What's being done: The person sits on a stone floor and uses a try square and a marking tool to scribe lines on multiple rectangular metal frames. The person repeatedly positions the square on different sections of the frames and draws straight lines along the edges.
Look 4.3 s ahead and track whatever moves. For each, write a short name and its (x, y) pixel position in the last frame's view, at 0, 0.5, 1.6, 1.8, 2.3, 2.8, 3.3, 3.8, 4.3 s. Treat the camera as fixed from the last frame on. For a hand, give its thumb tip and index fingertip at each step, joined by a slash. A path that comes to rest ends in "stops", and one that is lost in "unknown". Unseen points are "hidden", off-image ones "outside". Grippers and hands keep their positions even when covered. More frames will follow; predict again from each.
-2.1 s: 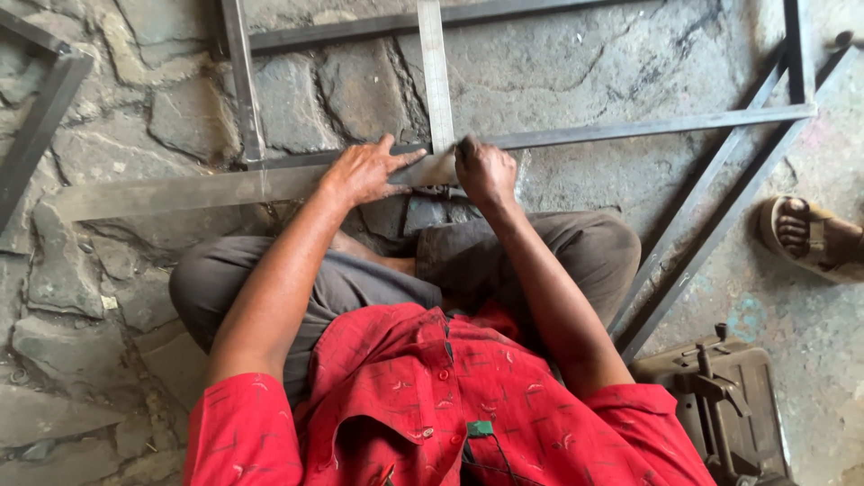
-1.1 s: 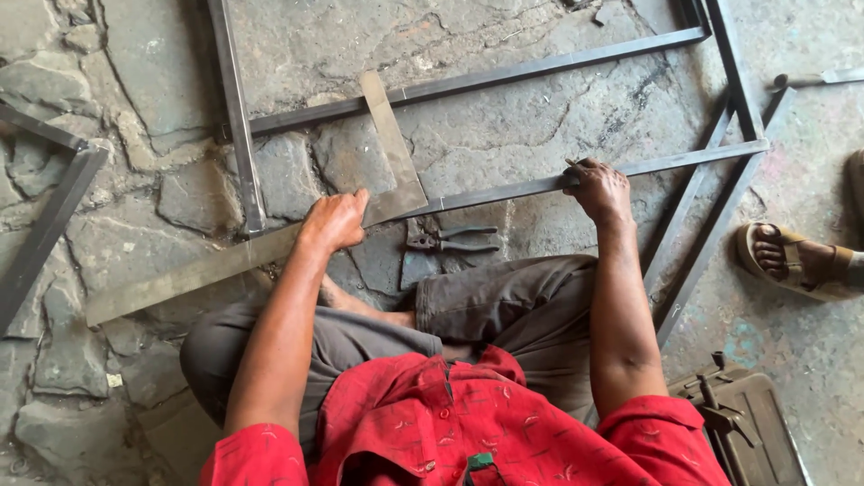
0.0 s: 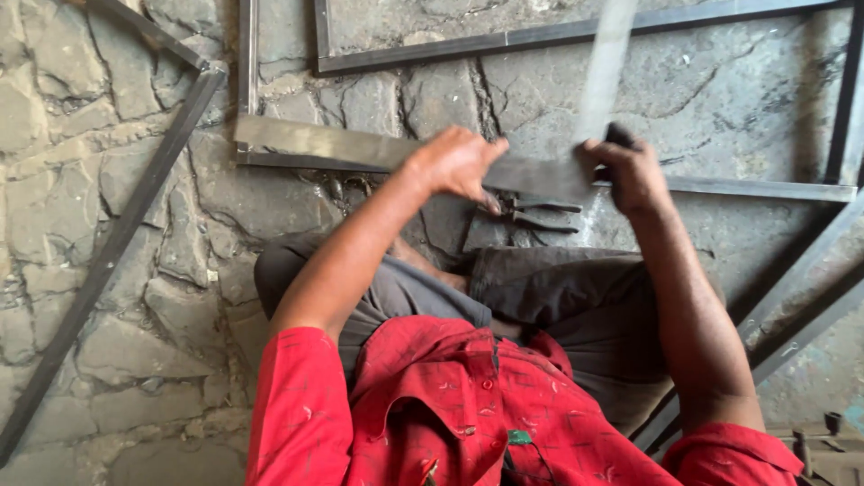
steel try square: (419, 158) (483, 157) (561, 155) (612, 158) (608, 150) (615, 154) (604, 154) (600, 156) (609, 157)
small dark marking tool: (594, 159) hidden hidden (642, 121) (636, 122) (677, 102) (608, 170) (601, 174) (602, 176)
rectangular metal frame: (547, 175) (451, 171) stops
left hand: (490, 212)/(481, 158) (391, 189)/(373, 125) (503, 169)/(471, 135) (553, 174)/(522, 136) (556, 169)/(521, 133) (564, 171)/(529, 140) (562, 176)/(527, 147) (561, 176)/(527, 146) (566, 177)/(535, 143)
right hand: (595, 148)/(590, 135) (629, 128)/(629, 125) (721, 125)/(766, 103) (633, 131)/(642, 127) (617, 153)/(629, 134) (665, 118)/(669, 91) (600, 175)/(608, 173) (596, 175)/(612, 173) (600, 180)/(612, 180)

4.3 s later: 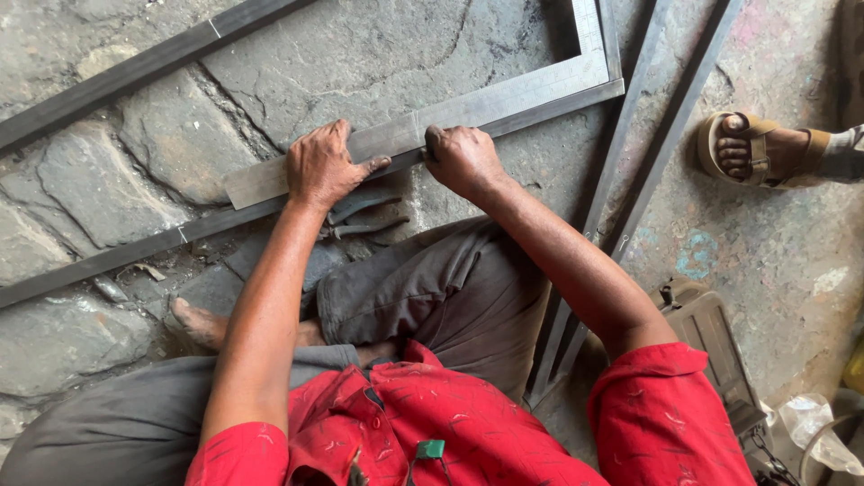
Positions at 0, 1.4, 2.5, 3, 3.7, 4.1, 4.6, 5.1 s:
steel try square: (425, 126) (439, 117) (440, 125) (442, 123) (450, 120) (450, 122) (445, 126) (434, 125)
small dark marking tool: (428, 149) (436, 143) (439, 155) (437, 154) (444, 152) (439, 153) (460, 187) (446, 179)
right hand: (428, 154)/(439, 149) (435, 150)/(446, 143) (435, 159)/(439, 148) (431, 158)/(448, 153) (438, 161)/(450, 153) (435, 156)/(446, 149) (456, 184)/(469, 182) (461, 182)/(444, 180)

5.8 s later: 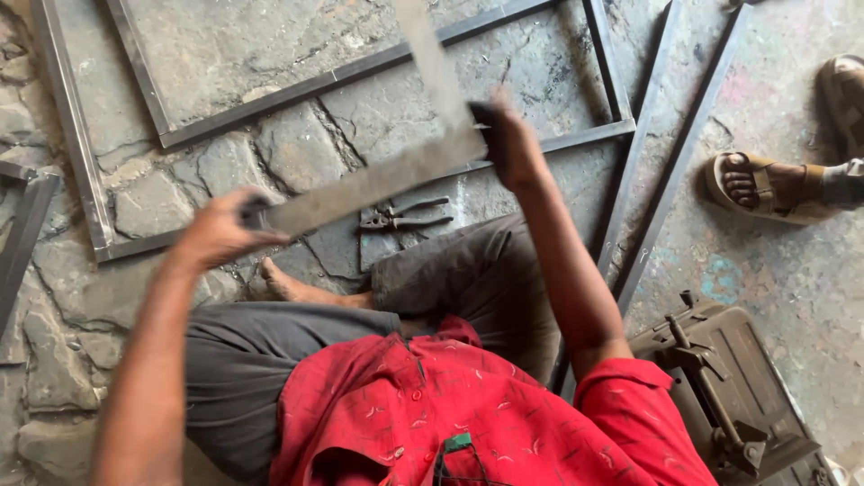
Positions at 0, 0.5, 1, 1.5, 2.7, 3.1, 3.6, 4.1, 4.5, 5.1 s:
steel try square: (331, 200) (280, 212) (296, 205) (357, 186) (384, 175) (372, 187) (358, 196) (357, 189) (359, 189) (363, 193)
small dark marking tool: (481, 119) (495, 180) (494, 181) (492, 182) (485, 158) (471, 162) (477, 159) (480, 166) (472, 158) (471, 157)
left hand: (282, 245)/(267, 208) (321, 238)/(295, 213) (319, 240)/(292, 215) (332, 233)/(334, 187) (350, 233)/(359, 190) stops
right hand: (485, 106)/(459, 115) (496, 183)/(496, 178) (491, 214)/(479, 207) (490, 191)/(498, 189) (478, 162)/(485, 160) (466, 168)/(474, 166) (471, 165)/(484, 162) (477, 169)/(487, 176) (465, 166)/(477, 164) (467, 161)/(478, 158)

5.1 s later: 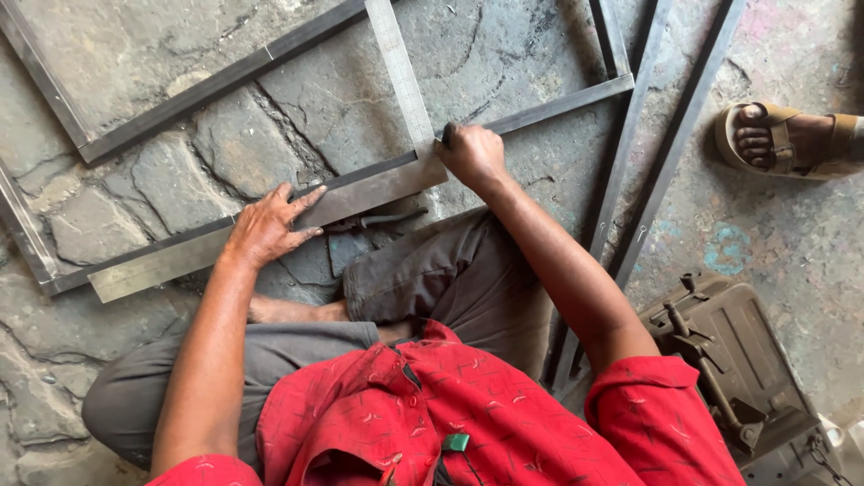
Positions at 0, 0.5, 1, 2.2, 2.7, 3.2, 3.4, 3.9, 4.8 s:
steel try square: (317, 209) (269, 239) (27, 441) outside outside outside outside outside hidden
small dark marking tool: (444, 136) (479, 127) (471, 133) (425, 193) (388, 171) (368, 107) (384, 92) (368, 121) hidden
rectangular metal frame: (351, 177) (351, 177) (351, 177) (353, 185) (297, 177) (290, 22) (199, 52) (259, 83) (259, 83)
left hand: (319, 234)/(322, 185) (290, 227)/(260, 185) (101, 411)/(28, 440) (110, 333)/(95, 333) (98, 279)/(30, 281) (64, 102)/(64, 103) (121, 199)/(69, 155) (187, 482)/outside (317, 217)/(293, 218)
right hand: (440, 142)/(452, 137) (469, 131)/(480, 128) (464, 133)/(455, 122) (354, 181)/(368, 192) (380, 140)/(372, 144) (373, 109)/(366, 89) (384, 105)/(388, 85) (359, 143)/(360, 125) (333, 266)/(367, 231)

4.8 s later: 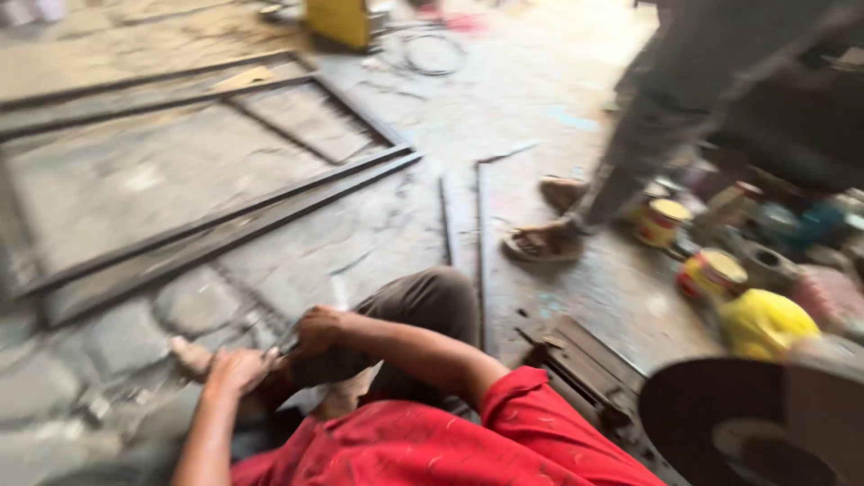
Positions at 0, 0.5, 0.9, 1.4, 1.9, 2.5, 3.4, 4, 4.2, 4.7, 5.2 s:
left hand: (278, 350)/(260, 362) (269, 390)/(258, 395) (158, 462)/(143, 461) outside outside outside outside outside outside (52, 361)/outside outside
right hand: (286, 366)/(313, 348) (289, 423)/(315, 405) (309, 411)/(320, 399) (296, 372)/(290, 360) (294, 367)/(292, 356) (287, 368)/(286, 355) (212, 391)/(189, 344) (248, 344)/(256, 321) (255, 336)/(264, 318) (264, 341)/(278, 338) (276, 302)/(283, 298)

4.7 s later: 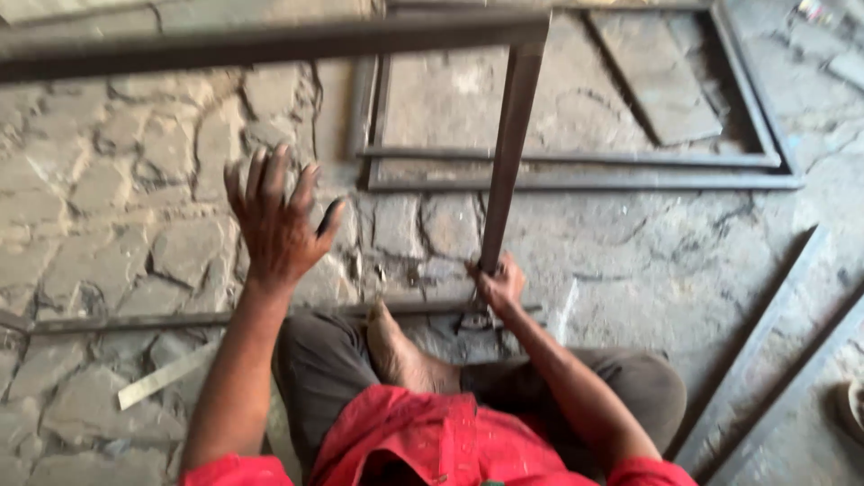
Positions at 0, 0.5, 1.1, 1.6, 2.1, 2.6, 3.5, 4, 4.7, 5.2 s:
steel try square: (189, 364) (189, 364) (189, 364) (189, 364) (189, 364) (233, 420) (271, 375) (220, 419) (275, 381) (289, 373)
rectangular metal frame: (257, 319) (267, 311) (373, 283) (368, 289) (349, 306) (373, 291) stops
left hand: (337, 207)/(307, 175) (274, 333)/(263, 304) (361, 304)/(355, 287) (379, 322)/(367, 306) (375, 304)/(361, 280) (255, 433)/(245, 431) (321, 356)/(306, 358) (286, 369)/(274, 360) (339, 334)/(309, 309) (346, 333)/(315, 305)
right hand: (466, 268)/(478, 272) (496, 239)/(504, 238) (606, 275)/(620, 282) (542, 301)/(550, 297) (484, 309)/(483, 288) (519, 289)/(531, 282) (480, 270)/(481, 262) (353, 259)/(361, 254) (369, 255)/(353, 260) (374, 247)/(354, 250)

